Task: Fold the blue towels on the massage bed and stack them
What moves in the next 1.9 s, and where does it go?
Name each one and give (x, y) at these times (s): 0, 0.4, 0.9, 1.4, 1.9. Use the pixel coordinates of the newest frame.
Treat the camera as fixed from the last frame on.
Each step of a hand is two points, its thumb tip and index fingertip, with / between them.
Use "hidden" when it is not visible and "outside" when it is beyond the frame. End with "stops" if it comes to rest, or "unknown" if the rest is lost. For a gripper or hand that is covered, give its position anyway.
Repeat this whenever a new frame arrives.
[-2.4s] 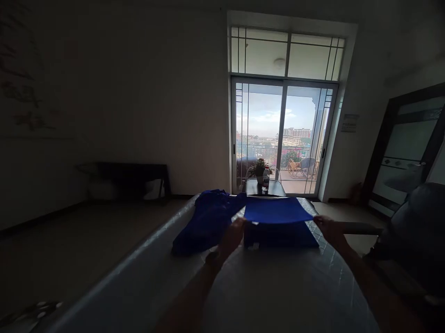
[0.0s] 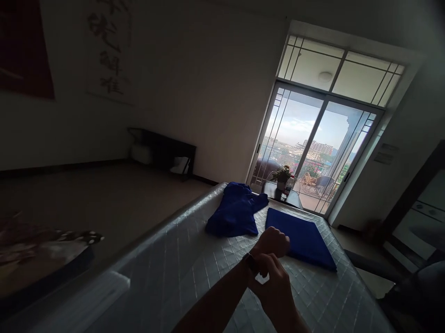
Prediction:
left hand: (284, 243)/(283, 249) (283, 240)/(282, 244) (241, 223)/(240, 217) (235, 218)/(234, 221) (235, 212)/(232, 214)
right hand: (252, 271)/(253, 264) (253, 268)/(253, 262) (256, 280)/(253, 275) (256, 276)/(251, 282) (255, 275)/(250, 281)

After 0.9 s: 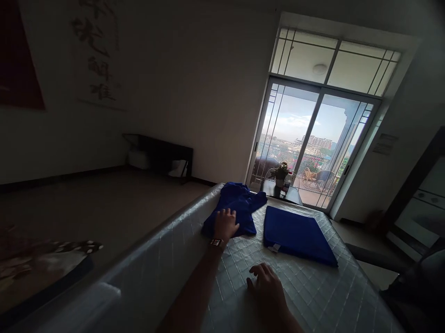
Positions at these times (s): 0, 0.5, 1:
left hand: (238, 223)/(236, 217) (232, 218)/(231, 221) (230, 212)/(228, 215)

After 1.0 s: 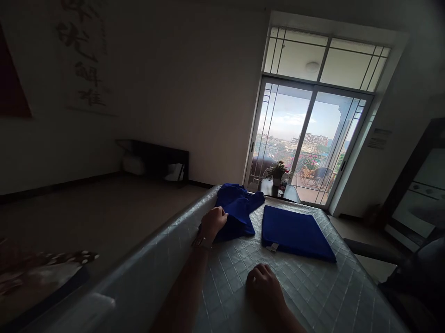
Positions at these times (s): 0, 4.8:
blue towel with white tag: (232, 216) (243, 295)
left hand: (226, 214)/(224, 217) (235, 242)/(236, 240)
right hand: (251, 277)/(246, 283) (263, 272)/(267, 275)

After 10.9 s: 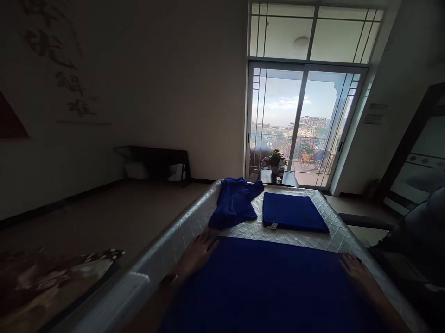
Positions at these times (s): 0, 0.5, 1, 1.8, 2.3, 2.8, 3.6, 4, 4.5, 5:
left hand: (215, 245)/(217, 234) (211, 238)/(213, 235) (212, 238)/(210, 248) (281, 260)/(284, 250) (240, 250)/(240, 240) (214, 244)/(213, 235) (214, 244)/(211, 233) (214, 244)/(212, 234) (213, 244)/(212, 234) (240, 246)/(238, 235)
right hand: (343, 270)/(337, 258) (343, 266)/(342, 253) (335, 261)/(328, 252) (277, 265)/(275, 248) (289, 259)/(290, 246) (340, 269)/(336, 256) (303, 263)/(303, 252) (271, 260)/(275, 246) (332, 268)/(325, 258) (333, 261)/(331, 248)

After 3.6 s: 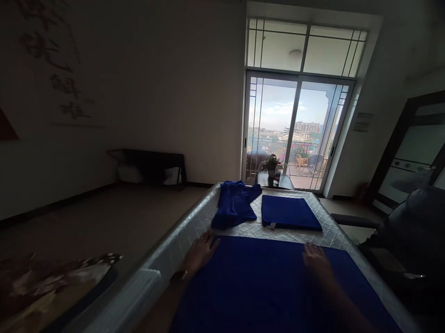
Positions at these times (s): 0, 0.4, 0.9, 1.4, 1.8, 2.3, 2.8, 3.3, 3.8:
left hand: (218, 242)/(215, 233) (218, 242)/(215, 233) (217, 242)/(215, 234) (242, 242)/(240, 233) (282, 255)/(279, 244) (219, 243)/(215, 233) (236, 243)/(231, 233) (265, 267)/(261, 252) (201, 276)/(201, 259)
right hand: (299, 256)/(299, 248) (271, 254)/(274, 242) (324, 260)/(319, 252) (325, 254)/(324, 244) (279, 257)/(278, 244) (338, 264)/(332, 255) (322, 258)/(319, 247) (287, 270)/(287, 255) (357, 291)/(351, 279)

